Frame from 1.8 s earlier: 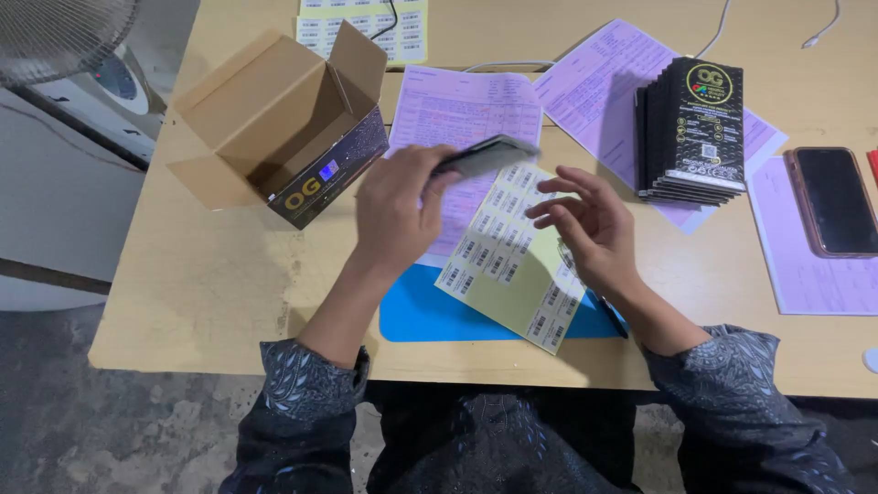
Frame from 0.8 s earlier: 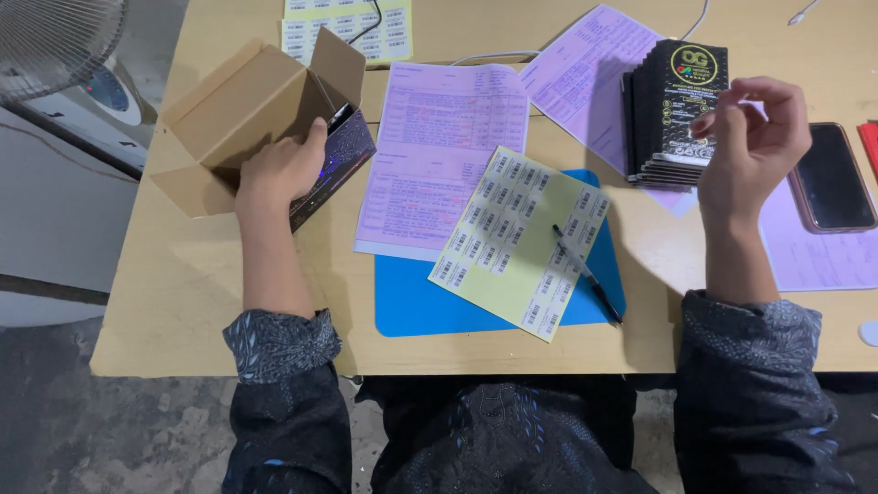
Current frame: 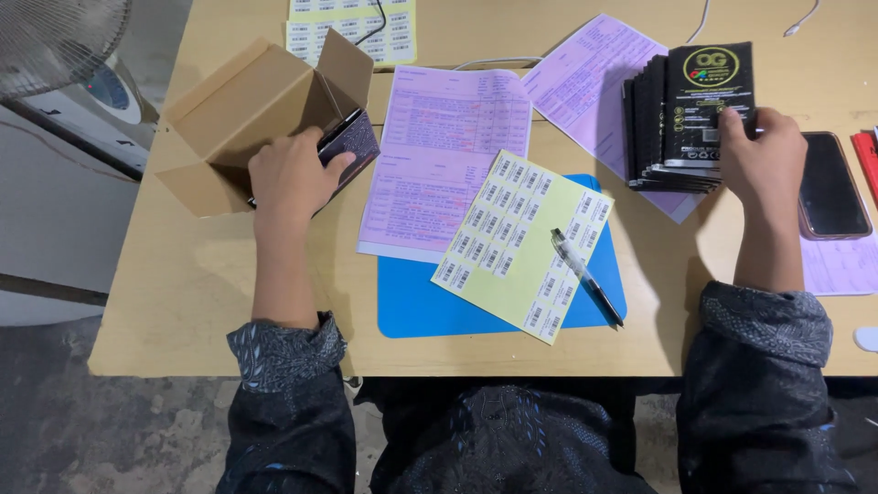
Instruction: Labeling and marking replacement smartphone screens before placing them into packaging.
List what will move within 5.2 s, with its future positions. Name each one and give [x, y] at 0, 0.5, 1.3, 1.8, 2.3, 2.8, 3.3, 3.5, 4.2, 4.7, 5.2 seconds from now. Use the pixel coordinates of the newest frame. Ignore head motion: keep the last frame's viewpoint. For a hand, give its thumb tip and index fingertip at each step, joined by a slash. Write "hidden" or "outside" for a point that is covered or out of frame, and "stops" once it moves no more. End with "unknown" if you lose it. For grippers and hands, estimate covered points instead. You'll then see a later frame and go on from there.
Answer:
black OG screen sleeve: [329, 134] [307, 159] stops
black OG screen sleeve: [709, 106] [510, 181] [495, 201] [460, 201] stops
smartphone screen with flex cable: hidden hidden [580, 164] [565, 217] [529, 182] [554, 148] [543, 157] [539, 157] [636, 120] [611, 128] [537, 162]
left hand: [350, 154]/[318, 158] [527, 264]/[463, 135] [513, 224]/[512, 160] [529, 242]/[536, 217] [501, 224]/[493, 205] [531, 249]/[525, 261] [521, 246]/[514, 274] [534, 242]/[532, 252] [545, 266]/[546, 220] [545, 320]/[563, 301] [515, 247]/[549, 247]
right hand: [732, 111]/[737, 145] [534, 221]/[538, 210] [626, 154]/[618, 166] [615, 157]/[603, 175] [545, 225]/[542, 219] [565, 203]/[555, 186] [560, 197]/[549, 185] [545, 206]/[537, 187] [640, 158]/[632, 140] [619, 166]/[609, 148] [545, 217]/[536, 194]

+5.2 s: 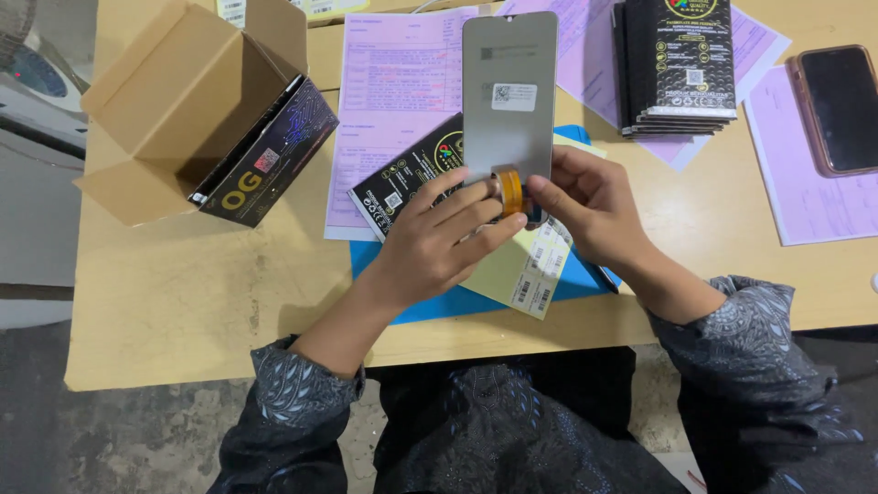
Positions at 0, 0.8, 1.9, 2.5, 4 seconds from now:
smartphone screen with flex cable: [509, 117] [475, 185] [502, 135] [484, 108] [477, 198]
left hand: [490, 222]/[527, 220] [495, 220]/[502, 227] [460, 188]/[455, 145] [443, 204]/[428, 113] [413, 177]/[448, 158]
right hand: [525, 182]/[513, 154] [507, 192]/[492, 223] [539, 143]/[546, 136] [625, 135]/[621, 133] [585, 154]/[576, 161]

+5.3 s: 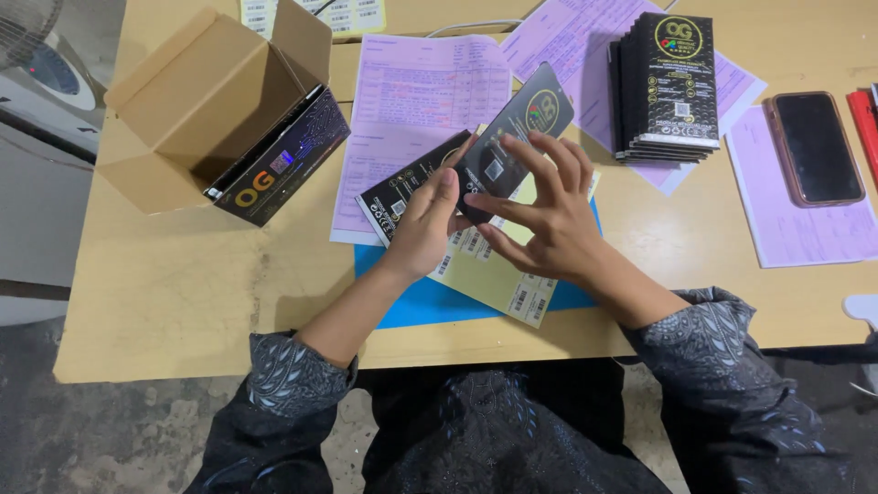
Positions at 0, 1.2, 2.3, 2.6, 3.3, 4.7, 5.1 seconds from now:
smartphone screen with flex cable: [510, 144] [528, 173] [517, 199] [511, 203] [496, 176] [478, 162] [528, 119]
left hand: [451, 170]/[476, 137] [503, 212]/[488, 190] [473, 205]/[489, 209] [472, 201]/[485, 209] [488, 187]/[491, 178] [469, 178]/[472, 169] [512, 215]/[494, 177]
right hand: [475, 223]/[472, 200] [532, 169]/[554, 121] [525, 198]/[530, 168] [517, 204]/[521, 177] [511, 197]/[512, 189] [525, 195]/[507, 204] [526, 181]/[527, 147]

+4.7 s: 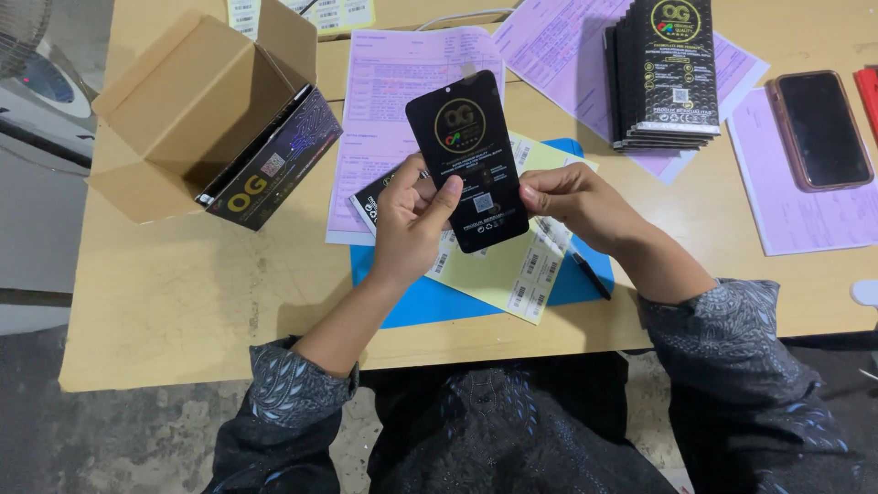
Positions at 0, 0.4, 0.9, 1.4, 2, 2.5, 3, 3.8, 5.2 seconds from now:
smartphone screen with flex cable: [468, 162] [517, 116] [530, 109] [538, 108] [550, 99] [538, 107] [448, 146] [492, 119] [591, 71]
left hand: [459, 178]/[461, 169] [504, 214]/[485, 176] [460, 187]/[472, 147] [482, 200]/[475, 185] [460, 187]/[476, 181] [445, 180]/[425, 128] [429, 192]/[426, 148] [512, 238]/[506, 234] [524, 261]/[519, 207]
right hand: [517, 193]/[500, 203] [517, 179]/[518, 144] [518, 173]/[523, 128] [521, 182]/[529, 138] [525, 164]/[534, 120] [517, 181]/[533, 135] [521, 186]/[520, 149] [527, 185]/[518, 164] [616, 126]/[609, 102]

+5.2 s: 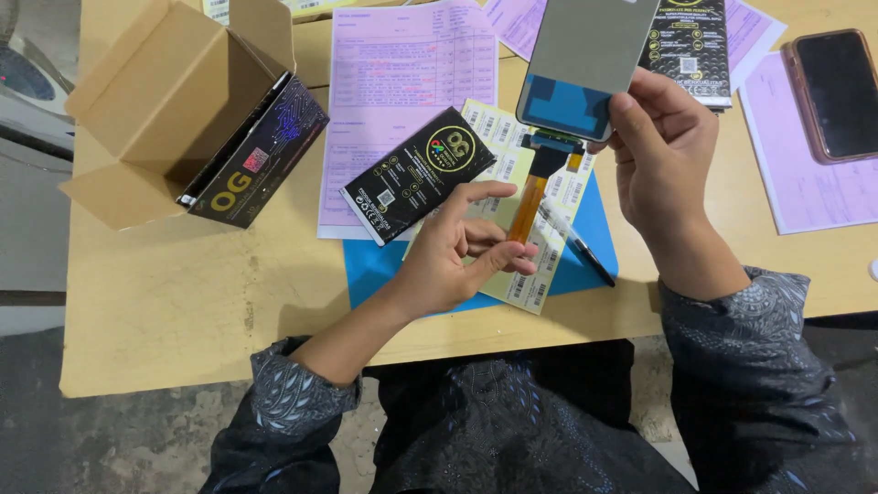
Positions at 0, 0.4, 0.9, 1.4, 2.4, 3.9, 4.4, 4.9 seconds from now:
smartphone screen with flex cable: [590, 41] [557, 64] [549, 73] [401, 123] [425, 142] [501, 171] [511, 181] [533, 205]
white barcode sticker: hidden hidden hidden hidden hidden [511, 147] [521, 153] [551, 183]
left hand: [521, 253]/[516, 194] [530, 329]/[544, 286] [506, 326]/[512, 236] [400, 146]/[398, 113] [422, 163]/[420, 133] [497, 212]/[491, 175] [502, 218]/[500, 186] [518, 246]/[517, 221]
right hand: [619, 101]/[611, 75] [594, 117]/[584, 92] [581, 125]/[574, 99] [482, 205]/[478, 189] [486, 227]/[483, 207] [522, 145]/[545, 143] [552, 147]/[556, 101] [543, 195]/[566, 146]

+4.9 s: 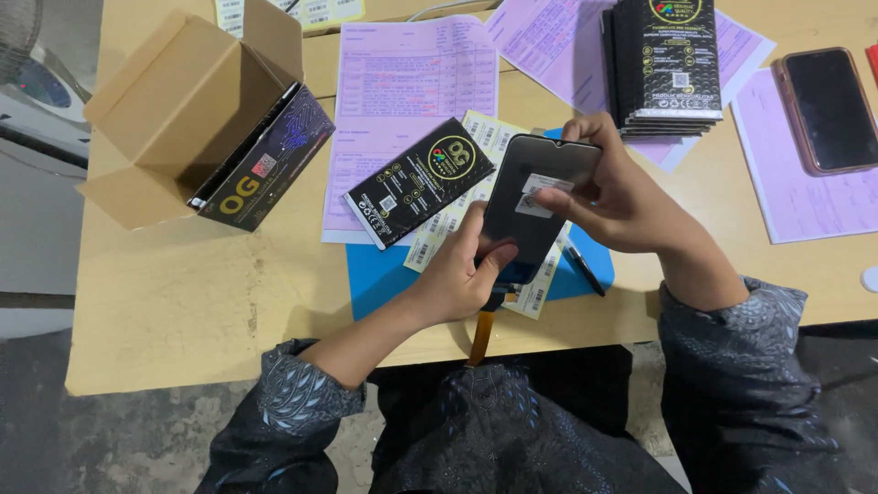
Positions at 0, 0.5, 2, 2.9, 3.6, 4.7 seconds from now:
black OG screen sleeve: [418, 181] [418, 181] [418, 181] [418, 181] [418, 181] [432, 169]
smartphone screen with flex cable: [531, 209] [461, 223] [476, 283] [476, 284] [475, 282] [572, 102]
black and clear pen: [579, 262] [566, 244] [566, 302] [568, 310] [586, 294] [593, 241]
white barcode sticker: [549, 188] [467, 191] [477, 272] [476, 272] [473, 270] [596, 61]
left hand: [516, 249]/[515, 225] [466, 261]/[448, 217] [511, 299]/[508, 271] [506, 296]/[507, 277] [509, 299]/[509, 274] [477, 184]/[434, 111]
right hand: [541, 199]/[563, 153] [564, 263]/[574, 221] [508, 252]/[525, 283] [508, 255]/[527, 285] [522, 243]/[538, 278] [615, 54]/[625, 4]

